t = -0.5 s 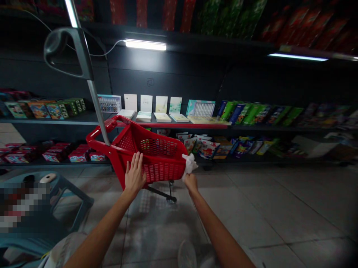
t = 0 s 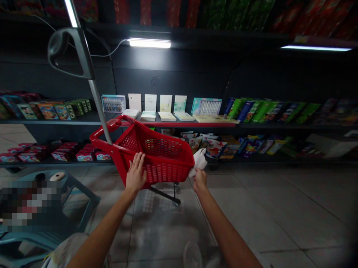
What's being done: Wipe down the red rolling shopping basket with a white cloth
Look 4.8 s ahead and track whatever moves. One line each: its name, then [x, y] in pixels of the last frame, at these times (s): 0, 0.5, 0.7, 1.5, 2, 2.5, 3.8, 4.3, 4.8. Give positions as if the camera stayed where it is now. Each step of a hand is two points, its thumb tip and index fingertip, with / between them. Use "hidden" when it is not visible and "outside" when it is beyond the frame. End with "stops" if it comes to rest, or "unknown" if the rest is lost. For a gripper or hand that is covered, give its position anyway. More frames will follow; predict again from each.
red rolling shopping basket: [152, 155] [147, 157] [145, 158] [144, 158] [144, 160] hidden [144, 176] stops
white cloth: [199, 160] [195, 167] [191, 167] [178, 190] [190, 159] [190, 157] [170, 157] [169, 140] [156, 128]
left hand: [143, 170]/[145, 154] [135, 170]/[135, 155] [135, 170]/[134, 155] [141, 170]/[139, 158] [142, 168]/[138, 160] unknown
right hand: [196, 167]/[195, 166] [194, 167]/[190, 168] [188, 166]/[186, 167] [179, 170]/[176, 171] [187, 162]/[184, 164] [191, 161]/[189, 163] [172, 165]/[169, 157] [169, 144]/[168, 139] [148, 134]/[148, 128]

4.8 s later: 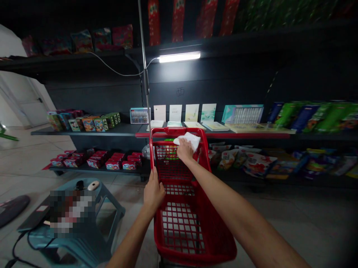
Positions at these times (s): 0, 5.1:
red rolling shopping basket: [183, 197] [200, 191]
left hand: [162, 184]/[157, 165] [174, 178]/[170, 165]

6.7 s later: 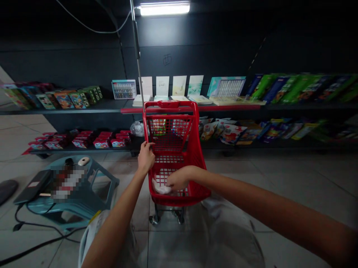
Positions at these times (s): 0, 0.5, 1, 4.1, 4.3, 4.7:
red rolling shopping basket: [173, 156] [165, 153] [166, 149] [164, 146] [163, 147] [164, 143]
white cloth: [161, 188] [172, 181] [171, 173] hidden [182, 141] [177, 140]
left hand: [150, 150]/[155, 145] [149, 149]/[151, 144] [172, 179]/[169, 182] [131, 171]/[138, 168] [128, 169]/[136, 164] [123, 160]/[126, 152]
right hand: [175, 191]/[178, 195] [176, 178]/[178, 177] [174, 173]/[178, 173] unknown

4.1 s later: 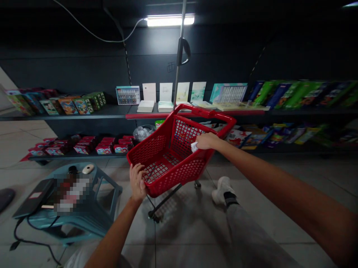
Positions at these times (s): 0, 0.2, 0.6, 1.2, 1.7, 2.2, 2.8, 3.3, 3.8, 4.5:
red rolling shopping basket: [175, 153] [173, 154] [174, 150] [177, 148] [181, 150] [184, 149] [182, 150] [181, 150] stops
white cloth: hidden [192, 148] [187, 146] [212, 129] [237, 159] [174, 169] [168, 175] [163, 181] [217, 164] [181, 167]
left hand: [142, 180]/[147, 176] [138, 177]/[145, 172] [133, 168]/[134, 159] [146, 167]/[145, 156] [149, 169]/[149, 158] [157, 182]/[158, 163] [154, 177]/[151, 159] [148, 175]/[147, 158] stops

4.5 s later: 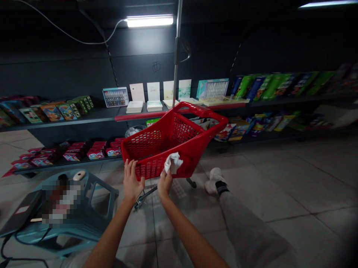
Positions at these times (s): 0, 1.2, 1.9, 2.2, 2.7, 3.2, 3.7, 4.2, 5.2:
red rolling shopping basket: [169, 146] [171, 145] [181, 143] [182, 144] [183, 143] [185, 146] [187, 143] [180, 142] [175, 146]
white cloth: [173, 163] [202, 135] [213, 136] [211, 137] [211, 137] [210, 137] [205, 140] [201, 146] [191, 143]
left hand: [141, 175]/[137, 161] [140, 165]/[136, 158] [143, 156]/[134, 147] [163, 146]/[163, 144] [167, 142]/[164, 144] [164, 142]/[166, 145] [174, 141]/[172, 140] [176, 142]/[180, 145] [162, 149]/[166, 152]
right hand: [165, 169]/[166, 162] [207, 140]/[197, 135] [228, 137]/[213, 133] [227, 138]/[212, 134] [225, 138]/[211, 132] [222, 138]/[214, 133] [213, 144]/[209, 142] [211, 159]/[198, 151] unknown

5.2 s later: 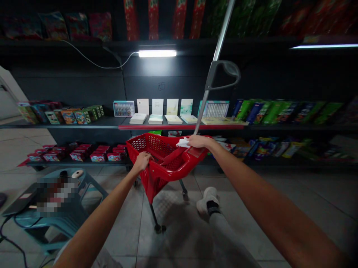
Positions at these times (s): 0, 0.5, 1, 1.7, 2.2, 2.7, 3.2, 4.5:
red rolling shopping basket: [162, 158] [158, 159] [153, 162] [151, 164] [154, 164] [157, 162] [152, 161] [132, 159]
white cloth: [169, 157] [166, 155] [187, 152] [184, 156] [189, 162] [245, 143] [206, 143] [137, 151]
left hand: [150, 159]/[154, 163] [136, 158]/[139, 163] [132, 158]/[130, 162] [150, 163]/[143, 169] [140, 167]/[135, 178] [133, 158]/[129, 168] [121, 156]/[118, 165] [125, 162]/[126, 160]

